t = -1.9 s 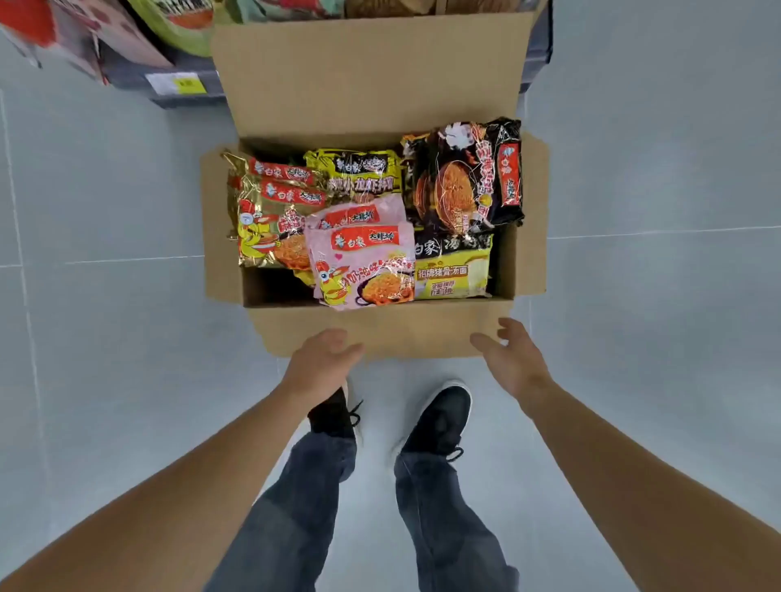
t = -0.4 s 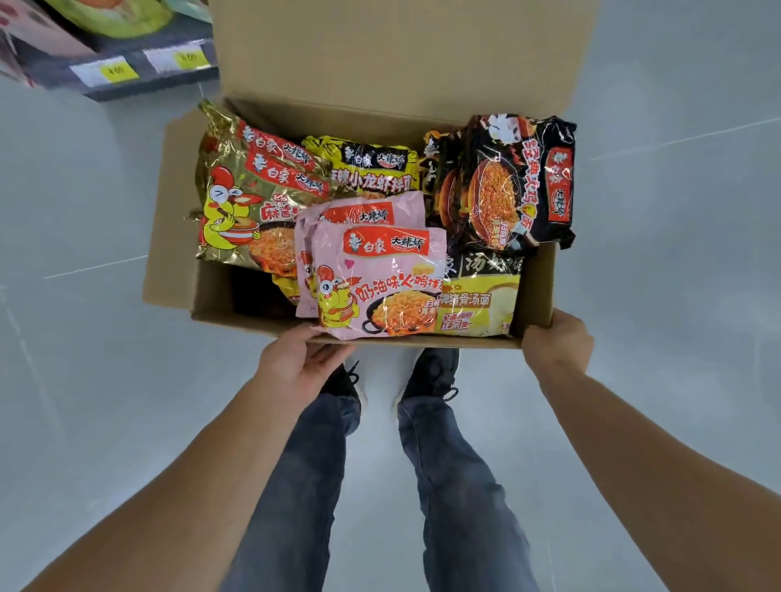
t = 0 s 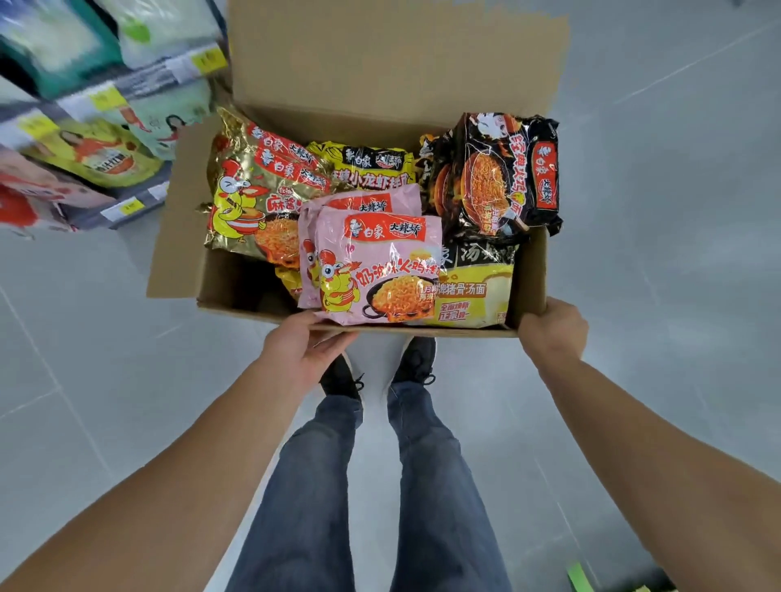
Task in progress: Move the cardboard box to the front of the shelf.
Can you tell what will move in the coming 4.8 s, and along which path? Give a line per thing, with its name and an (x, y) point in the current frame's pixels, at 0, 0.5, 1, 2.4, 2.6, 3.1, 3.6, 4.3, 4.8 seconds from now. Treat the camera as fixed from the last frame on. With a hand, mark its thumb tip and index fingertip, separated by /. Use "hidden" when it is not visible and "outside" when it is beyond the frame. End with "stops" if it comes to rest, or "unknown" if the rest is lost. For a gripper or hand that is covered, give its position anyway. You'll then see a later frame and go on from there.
open cardboard box: (372, 226) (710, 96) outside outside outside hidden hidden hidden hidden
black instant noodle packet: (503, 175) outside outside hidden hidden hidden hidden hidden hidden
black instant noodle packet: (438, 178) outside outside outside outside outside outside outside outside
gold instant noodle packet: (262, 207) outside outside hidden hidden hidden hidden hidden hidden
gold instant noodle packet: (271, 149) outside outside hidden hidden hidden hidden hidden hidden
left hand: (330, 318)/(335, 310) (502, 253)/(514, 241) outside outside outside unknown
right hand: (533, 325)/(522, 321) outside outside outside outside outside outside outside outside

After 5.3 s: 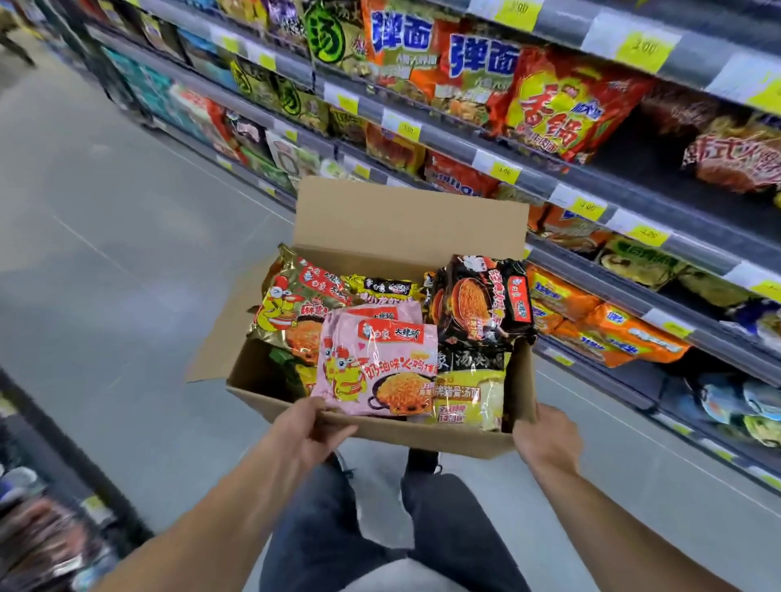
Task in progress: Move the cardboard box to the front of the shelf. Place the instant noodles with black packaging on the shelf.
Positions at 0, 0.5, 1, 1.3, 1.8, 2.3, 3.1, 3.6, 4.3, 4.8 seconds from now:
open cardboard box: (388, 344) (357, 308) (366, 319) (369, 326) stops
black instant noodle packet: (488, 300) (443, 300) (430, 323) (425, 334) (425, 339) (413, 338) (399, 343) (360, 319) (351, 295) (350, 196)
black instant noodle packet: (436, 302) (415, 300) (409, 322) (409, 332) (412, 335) (412, 335) (412, 335) (416, 350) (418, 343) (449, 277)
gold instant noodle packet: (297, 312) (296, 270) (322, 288) (332, 296) (331, 300) stops
gold instant noodle packet: (311, 273) (317, 246) (339, 269) (347, 281) stops
left hand: (332, 407)/(333, 402) (301, 347)/(305, 348) (318, 348)/(324, 350) (326, 351)/(330, 352) (333, 345)/(334, 348) (329, 353)/(331, 358) (387, 322)/(382, 328) (358, 309)/(355, 308) (344, 275)/(341, 283) (324, 166)/(332, 183)
right hand: (531, 422)/(519, 420) (442, 402)/(436, 403) (420, 399)/(415, 400) (406, 393)/(405, 398) (402, 393)/(402, 396) (398, 376)/(415, 377) (407, 353)/(408, 355) (404, 337)/(417, 346) (403, 318)/(412, 328) (408, 246)/(418, 255)

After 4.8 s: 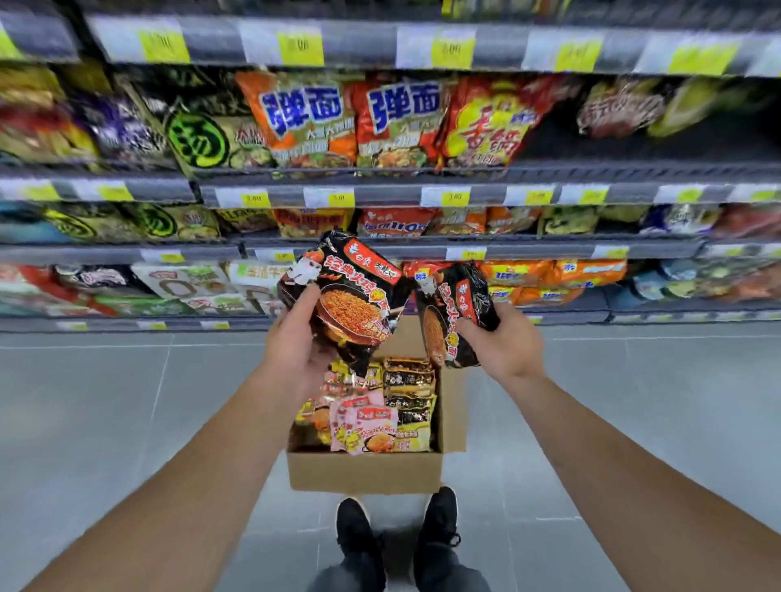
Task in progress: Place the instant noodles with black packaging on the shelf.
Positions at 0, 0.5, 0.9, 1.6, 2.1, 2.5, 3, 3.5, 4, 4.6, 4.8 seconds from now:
black instant noodle packet: (349, 297) (426, 131) outside outside outside outside outside outside outside outside outside
black instant noodle packet: (454, 312) (555, 181) (677, 50) outside outside outside hidden hidden hidden hidden hidden
left hand: (324, 285)/(328, 295) (381, 115)/(358, 127) outside outside unknown
right hand: (459, 317)/(470, 320) (611, 170)/(633, 178) outside unknown

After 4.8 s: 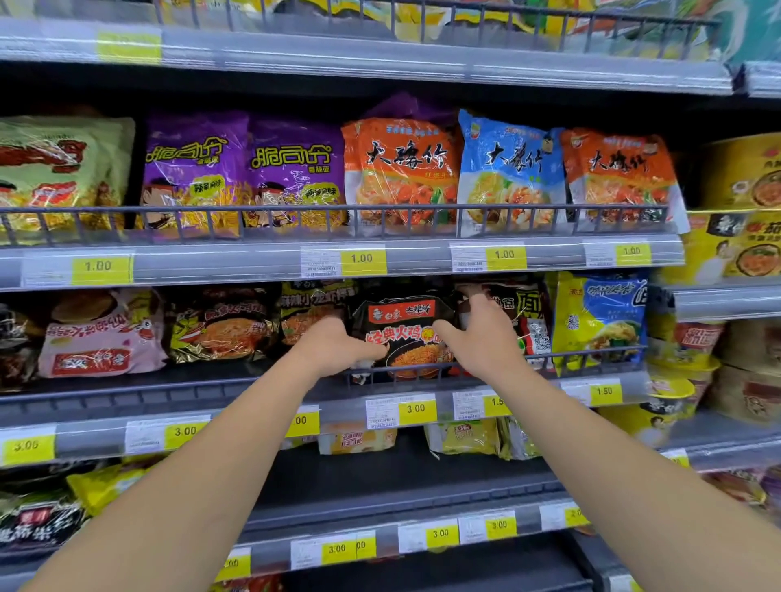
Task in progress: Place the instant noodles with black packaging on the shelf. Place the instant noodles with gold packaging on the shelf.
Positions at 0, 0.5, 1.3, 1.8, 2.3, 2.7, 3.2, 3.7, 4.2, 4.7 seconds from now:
left hand: (383, 346)/(349, 353) (379, 311)/(354, 308) (370, 343)/(350, 335) (364, 326)/(353, 340) (341, 340)/(336, 322) (306, 520)/(301, 489) outside outside outside outside
right hand: (435, 319)/(459, 315) (441, 315)/(455, 313) (451, 349)/(461, 326) (442, 364)/(446, 332) (452, 385)/(453, 348) (391, 564)/(394, 500) outside outside outside outside

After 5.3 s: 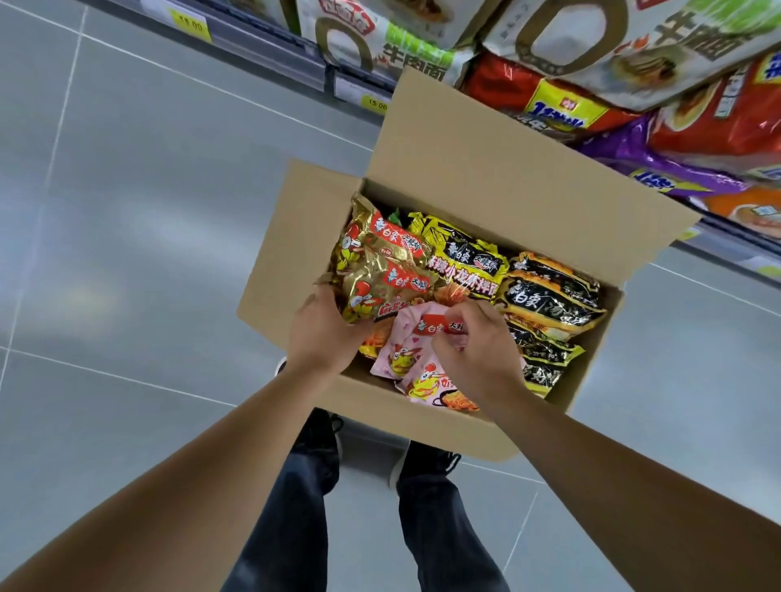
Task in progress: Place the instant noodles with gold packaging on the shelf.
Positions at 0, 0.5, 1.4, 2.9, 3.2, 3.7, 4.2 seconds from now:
gold instant noodle packet: (381, 290) (279, 274) (323, 348) hidden hidden hidden hidden
gold instant noodle packet: (388, 242) (375, 258) (540, 255) hidden hidden hidden hidden
left hand: (376, 319)/(348, 295) (264, 287)/(256, 284) (310, 336)/(305, 350) unknown
right hand: (436, 329)/(444, 320) (399, 275)/(404, 224) (544, 256)/(577, 241) unknown

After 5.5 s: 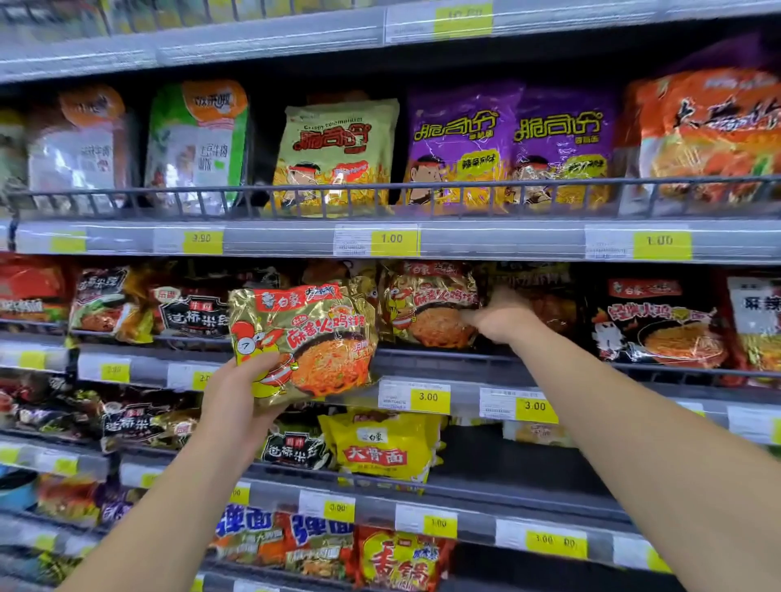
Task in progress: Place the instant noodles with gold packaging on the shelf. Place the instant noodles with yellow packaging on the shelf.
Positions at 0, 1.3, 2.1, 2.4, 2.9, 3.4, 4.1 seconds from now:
gold instant noodle packet: (305, 342) (420, 312) (393, 357) (393, 357) hidden hidden hidden
left hand: (282, 355)/(284, 344) (383, 318)/(357, 332) (313, 575)/(317, 520) outside outside outside outside
right hand: (448, 311)/(488, 295) (452, 324)/(477, 335) outside/(399, 538) outside outside outside outside

